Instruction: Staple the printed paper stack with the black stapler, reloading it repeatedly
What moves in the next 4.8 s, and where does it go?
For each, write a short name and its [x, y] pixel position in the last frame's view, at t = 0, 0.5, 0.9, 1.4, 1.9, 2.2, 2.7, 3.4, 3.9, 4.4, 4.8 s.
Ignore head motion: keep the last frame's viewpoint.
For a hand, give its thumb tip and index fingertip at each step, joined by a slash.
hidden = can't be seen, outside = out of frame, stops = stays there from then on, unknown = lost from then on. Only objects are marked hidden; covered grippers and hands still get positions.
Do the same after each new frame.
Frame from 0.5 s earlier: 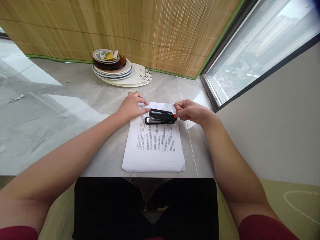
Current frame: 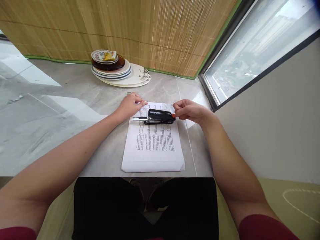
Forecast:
black stapler: [160, 117] [161, 113] [166, 101] [165, 101] [166, 101] [165, 101] [165, 102] [166, 99] [164, 109] [157, 120] [157, 122]
strip of staples: hidden hidden hidden hidden hidden hidden hidden hidden hidden [148, 98] [152, 107]
left hand: [145, 103]/[146, 104] [142, 94]/[144, 99] [153, 96]/[151, 104] [150, 91]/[150, 102] [150, 93]/[150, 101] [150, 91]/[150, 102] [152, 92]/[150, 102] [150, 96]/[150, 102] [144, 85]/[144, 91] [152, 100]/[152, 105] [159, 112]/[159, 108]
right hand: [173, 117]/[186, 109] [158, 119]/[163, 115] [167, 104]/[162, 96] [165, 106]/[160, 100] [167, 105]/[160, 99] [164, 105]/[159, 100] [162, 106]/[162, 101] [164, 105]/[162, 99] [160, 117]/[163, 110] [153, 118]/[156, 116] [156, 109]/[153, 107]

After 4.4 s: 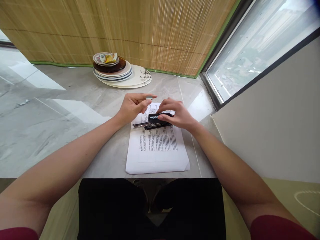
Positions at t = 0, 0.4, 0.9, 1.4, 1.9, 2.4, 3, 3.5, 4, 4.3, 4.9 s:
strip of staples: [149, 99] [154, 107] [158, 102] [157, 105] [158, 107] [158, 107] [160, 108] [160, 107] [179, 97] [176, 99] [179, 100]
strip of staples: [130, 94] [130, 94] [130, 94] [130, 94] [130, 94] [130, 94] [130, 94] [130, 94] [130, 94] [130, 95] [137, 93]
left hand: [153, 100]/[153, 105] [160, 113]/[161, 108] [157, 107]/[158, 102] [158, 109]/[157, 106] [159, 111]/[158, 108] [160, 111]/[158, 108] [161, 111]/[157, 109] [161, 111]/[157, 109] [131, 98]/[135, 94] [128, 99]/[130, 96] [137, 93]/[140, 90]
right hand: [155, 119]/[158, 116] [157, 110]/[155, 108] [160, 104]/[159, 104] [157, 106]/[158, 105] [157, 107]/[160, 109] [160, 107]/[161, 109] [161, 107]/[163, 110] [160, 107]/[162, 111] [183, 99]/[180, 99] [179, 100]/[177, 101] [153, 126]/[149, 118]

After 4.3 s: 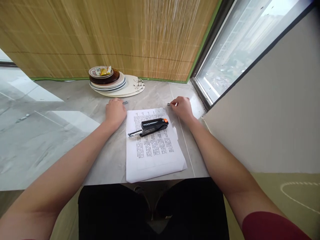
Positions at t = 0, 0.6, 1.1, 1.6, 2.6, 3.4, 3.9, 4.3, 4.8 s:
black stapler: [154, 126] [151, 127] [155, 112] [152, 112] [158, 110] [150, 120] [178, 101] [174, 111] [168, 116]
printed paper stack: [154, 144] [154, 144] [154, 144] [154, 144] [154, 144] [154, 144] [153, 143] [150, 146] [148, 151]
strip of staples: [125, 103] [131, 101] [142, 107] hidden hidden hidden hidden hidden hidden
left hand: [123, 107]/[126, 104] [131, 101]/[133, 98] [143, 106]/[142, 104] [146, 114]/[146, 113] [144, 116]/[142, 111] [147, 122]/[145, 111] [144, 121]/[147, 119] [151, 128]/[159, 122] [155, 136]/[165, 128]
right hand: [171, 104]/[169, 106] [147, 131]/[143, 124] [152, 115]/[149, 109] [152, 114]/[148, 109] [156, 113]/[152, 107] [146, 122]/[145, 118] [176, 103]/[176, 99] [169, 116]/[168, 112] [156, 117]/[161, 117]

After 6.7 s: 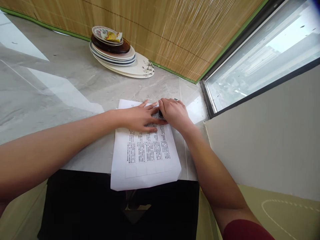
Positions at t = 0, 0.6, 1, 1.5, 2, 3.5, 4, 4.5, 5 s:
black stapler: [163, 113] [169, 113] [178, 111] [185, 96] [178, 96] [175, 99] stops
printed paper stack: [145, 144] [145, 144] [145, 144] [146, 146] [149, 145] [152, 147] stops
left hand: [156, 132]/[166, 125] [156, 132]/[167, 124] [155, 132]/[167, 124] [155, 133]/[165, 114] [153, 124]/[157, 120] stops
right hand: [159, 101]/[160, 108] [162, 100]/[162, 110] [169, 117]/[174, 113] [180, 97]/[184, 99] [172, 98]/[176, 100] [167, 101]/[175, 103] stops

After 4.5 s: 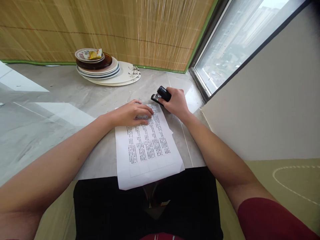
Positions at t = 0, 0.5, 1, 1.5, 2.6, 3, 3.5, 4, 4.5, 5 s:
black stapler: [162, 95] [162, 96] [162, 96] [163, 95] [112, 125] [112, 125] [112, 125] [112, 125] [144, 114] [153, 97]
printed paper stack: [147, 144] [147, 144] [147, 144] [147, 144] [161, 142] [121, 149] [113, 148] [145, 136] stops
left hand: [149, 124]/[153, 121] [149, 124]/[154, 120] [148, 124]/[153, 121] [125, 81]/[127, 98] [119, 79]/[111, 93] [98, 67]/[92, 86] [101, 68]/[94, 87] [138, 96]/[131, 106] [137, 110]/[140, 109] [133, 103]/[138, 102]
right hand: [157, 99]/[165, 99] [158, 99]/[166, 99] [159, 100]/[166, 99] [161, 98]/[166, 98] [152, 103]/[157, 96] [110, 106]/[114, 96] [126, 111]/[121, 108] [149, 105]/[147, 105] [147, 119]/[143, 112] [153, 98]/[155, 87]

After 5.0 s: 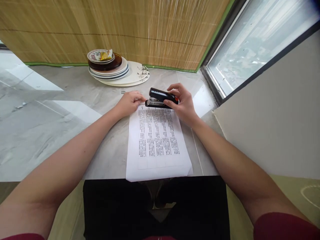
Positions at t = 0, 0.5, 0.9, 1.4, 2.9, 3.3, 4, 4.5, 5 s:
black stapler: [162, 99] [156, 105] [156, 105] [156, 105] [156, 105] [157, 103] [159, 99] [152, 121] [149, 122]
strip of staples: hidden hidden hidden hidden hidden hidden [130, 101] [133, 101] [138, 106]
left hand: [142, 104]/[146, 104] [140, 103]/[143, 102] [141, 96]/[141, 96] [124, 73]/[138, 87] [128, 76]/[142, 91] [125, 75]/[138, 83] [127, 77]/[144, 89] [124, 72]/[147, 88] [130, 73]/[155, 91]
right hand: [163, 100]/[165, 88] [156, 105]/[158, 98] [174, 89]/[175, 103] [172, 95]/[176, 105] [166, 91]/[169, 100] [156, 106]/[155, 101] [159, 104]/[155, 95] [151, 126]/[146, 118] [144, 123]/[137, 113]

